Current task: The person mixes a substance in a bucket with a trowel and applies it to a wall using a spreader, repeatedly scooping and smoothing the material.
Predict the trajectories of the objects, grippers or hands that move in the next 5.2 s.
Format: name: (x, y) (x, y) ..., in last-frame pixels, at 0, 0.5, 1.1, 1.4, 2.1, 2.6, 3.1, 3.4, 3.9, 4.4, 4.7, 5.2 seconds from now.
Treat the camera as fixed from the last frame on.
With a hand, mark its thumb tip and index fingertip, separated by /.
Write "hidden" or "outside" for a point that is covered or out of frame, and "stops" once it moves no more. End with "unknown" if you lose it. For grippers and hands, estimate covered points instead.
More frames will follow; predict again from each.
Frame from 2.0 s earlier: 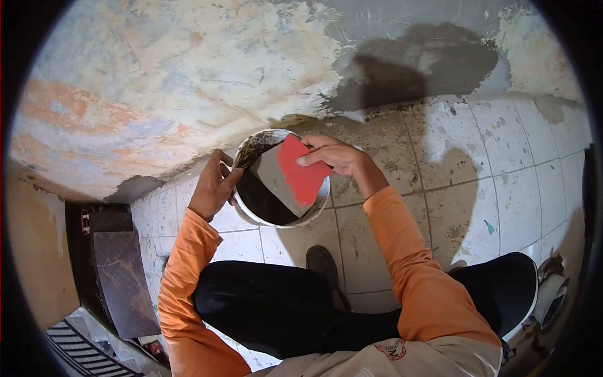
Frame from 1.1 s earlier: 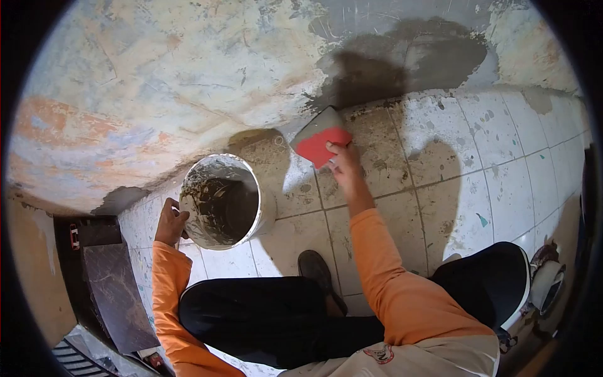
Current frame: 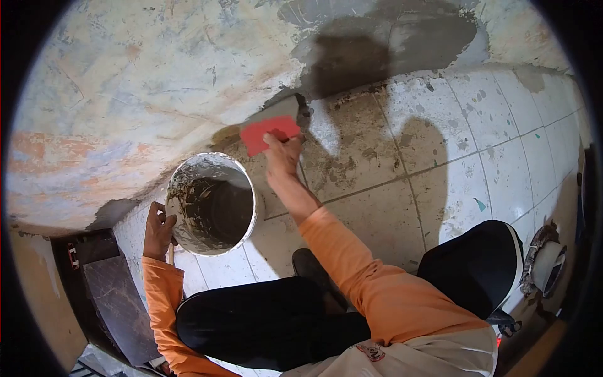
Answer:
white plastic mortar bucket: (212, 204) (215, 202) (216, 201) (218, 200) (219, 200) (223, 197) (225, 197) (227, 196) (230, 196) (233, 195) stops
red plastic spreader: (270, 127) (298, 116) (278, 120) (317, 158) (297, 108) (313, 123) (308, 88) (296, 76) (323, 77) (336, 106) (334, 82) (318, 97)
left hand: (173, 215)/(167, 212) (175, 211)/(170, 208) (175, 209)/(170, 206) (175, 208)/(169, 205) (176, 207)/(170, 204) (178, 202)/(172, 198) (180, 204)/(173, 200) (181, 201)/(174, 196) (184, 198)/(176, 193) (185, 198)/(178, 194) (185, 196)/(178, 192) (187, 194)/(180, 189)
right hand: (266, 133)/(280, 123) (298, 113)/(311, 109) (277, 124)/(280, 118) (318, 161)/(324, 153) (300, 105)/(307, 103) (315, 125)/(318, 118) (306, 83)/(306, 78) (297, 78)/(302, 67) (324, 69)/(324, 69) (339, 108)/(337, 104) (339, 75)/(338, 77) (325, 102)/(319, 102)

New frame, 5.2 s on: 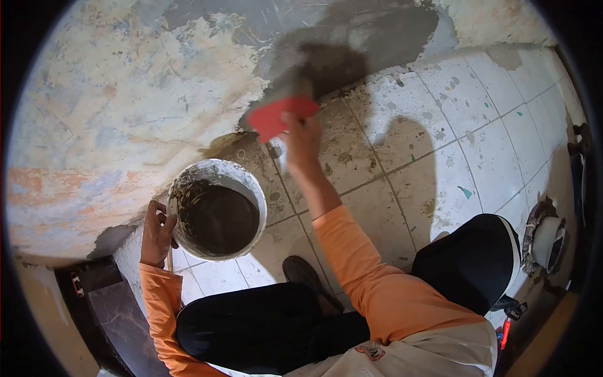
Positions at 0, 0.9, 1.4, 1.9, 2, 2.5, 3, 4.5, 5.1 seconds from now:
white plastic mortar bucket: (218, 209) (212, 212) (212, 213) (211, 213) (212, 213) (214, 211) (227, 205) (364, 189) (365, 184)
red plastic spreader: (282, 111) (273, 110) (268, 124) (244, 101) (248, 104) (284, 120) (252, 89) hidden (334, 189)
left hand: (173, 215)/(167, 211) (172, 217)/(166, 215) (171, 220)/(165, 218) (171, 222)/(165, 220) (171, 221)/(165, 219) (173, 218)/(167, 215) (181, 212)/(173, 208) (330, 162)/(322, 145) (334, 156)/(314, 152)
right hand: (289, 115)/(283, 116) (274, 111)/(274, 107) (269, 120)/(270, 118) (245, 96)/(246, 92) (254, 102)/(254, 97) (283, 115)/(287, 108) (251, 94)/(247, 103) (307, 167)/(297, 158) (326, 180)/(323, 171)

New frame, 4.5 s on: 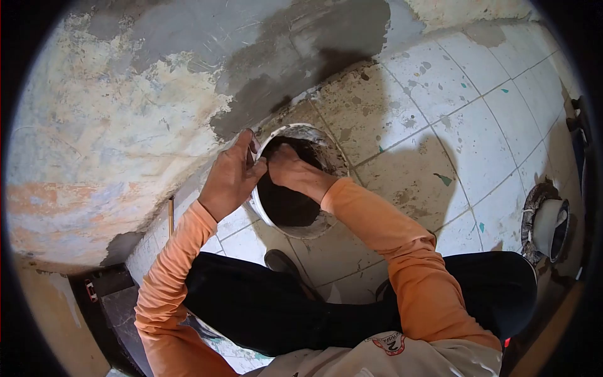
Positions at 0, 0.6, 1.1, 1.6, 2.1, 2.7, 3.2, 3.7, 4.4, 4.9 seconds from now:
white plastic mortar bucket: (298, 181) (297, 176) (278, 169) (239, 184) (233, 199) stops
red plastic spreader: hidden (289, 184) (292, 162) (311, 101) (321, 97) (293, 71) (297, 82) (324, 89) (299, 40) (266, 50)
left hand: (263, 160)/(255, 147) (261, 155)/(248, 154) (234, 148)/(226, 154) (196, 186)/(190, 185) (195, 202)/(190, 201) (195, 201)/(191, 200) (194, 200)/(191, 199) (194, 197)/(191, 196) stops
right hand: (267, 167)/(261, 160) (278, 177)/(280, 169) (298, 141)/(293, 140) (330, 86)/(326, 85) (328, 95)/(336, 94) (287, 67)/(295, 65) (298, 90)/(311, 82) (325, 89)/(335, 80) (294, 35)/(306, 32) (262, 57)/(278, 46)

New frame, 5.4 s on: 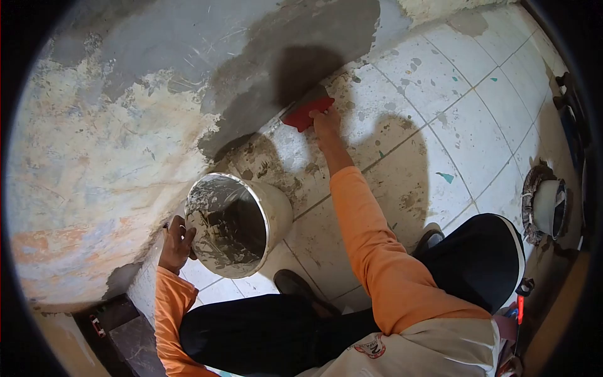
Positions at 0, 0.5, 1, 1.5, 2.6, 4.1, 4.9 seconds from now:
red plastic spreader: (307, 108) (272, 86) (256, 102) (314, 98) (355, 16) (247, 92) (238, 123)
left hand: (194, 229)/(189, 228) (193, 230)/(189, 228) (194, 230)/(189, 227) (193, 228)/(189, 226) (193, 228)/(189, 225) (192, 237)/(188, 234) (193, 242)/(191, 239)
right hand: (310, 111)/(314, 103) (265, 82)/(270, 75) (260, 106)/(264, 98) (317, 93)/(318, 89) (346, 19)/(348, 19) (254, 89)/(252, 86) (236, 120)/(235, 114)

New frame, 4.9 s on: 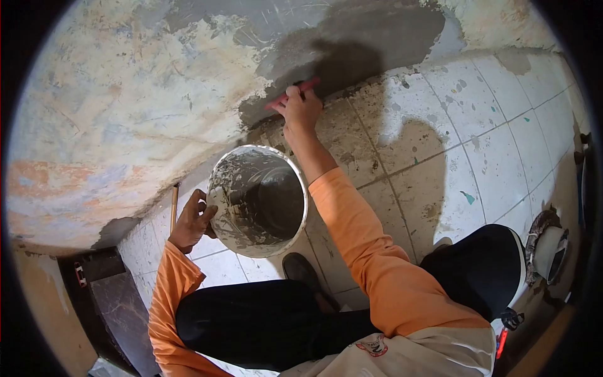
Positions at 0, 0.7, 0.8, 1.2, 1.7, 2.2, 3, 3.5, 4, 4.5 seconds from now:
white plastic mortar bucket: (257, 201) (241, 214) (239, 215) (237, 214) (239, 213) (241, 212) (241, 208) (245, 205) (247, 201) (252, 198)
red plastic spreader: (291, 94) (285, 132) (281, 129) (257, 109) (281, 129) (279, 104) (298, 83) (347, 91) (309, 34) (369, 88)
left hand: (215, 205)/(212, 202) (199, 220)/(195, 217) (199, 220)/(195, 218) (199, 219)/(196, 218) (200, 219)/(196, 218) (200, 214)/(195, 211) (199, 208)/(196, 200) (200, 202)/(197, 197) (204, 197)/(200, 194) (205, 195)/(200, 190)
right hand: (290, 90)/(290, 85) (290, 134)/(294, 134) (284, 129)/(289, 129) (255, 107)/(259, 104) (283, 128)/(288, 125) (280, 110)/(277, 106) (305, 93)/(301, 92) (353, 81)/(352, 79) (308, 43)/(310, 47) (375, 81)/(374, 81)

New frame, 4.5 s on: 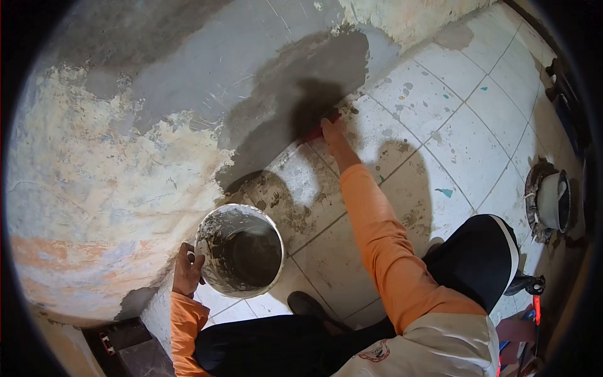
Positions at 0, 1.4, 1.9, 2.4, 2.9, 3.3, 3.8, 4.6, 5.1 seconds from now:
white plastic mortar bucket: (240, 251) (305, 204) (304, 185) (324, 180) (335, 187) (313, 245) (303, 262) stops
red plastic spreader: (319, 127) (320, 175) (402, 73) (367, 90) (365, 47) (298, 162) (269, 172) (292, 160) (290, 149)
left hand: (201, 255)/(197, 252) (250, 193)/(249, 185) (261, 178)/(257, 165) (280, 205)/(268, 191) (298, 213)/(282, 206) (271, 270)/(256, 268) (266, 292)/(255, 291) stops
right hand: (322, 120)/(323, 119) (305, 176)/(316, 166) (406, 69)/(404, 72) (373, 87)/(366, 86) (381, 47)/(376, 46) (306, 157)/(301, 161) (268, 171)/(268, 174) (299, 159)/(294, 162) (290, 146)/(290, 146)

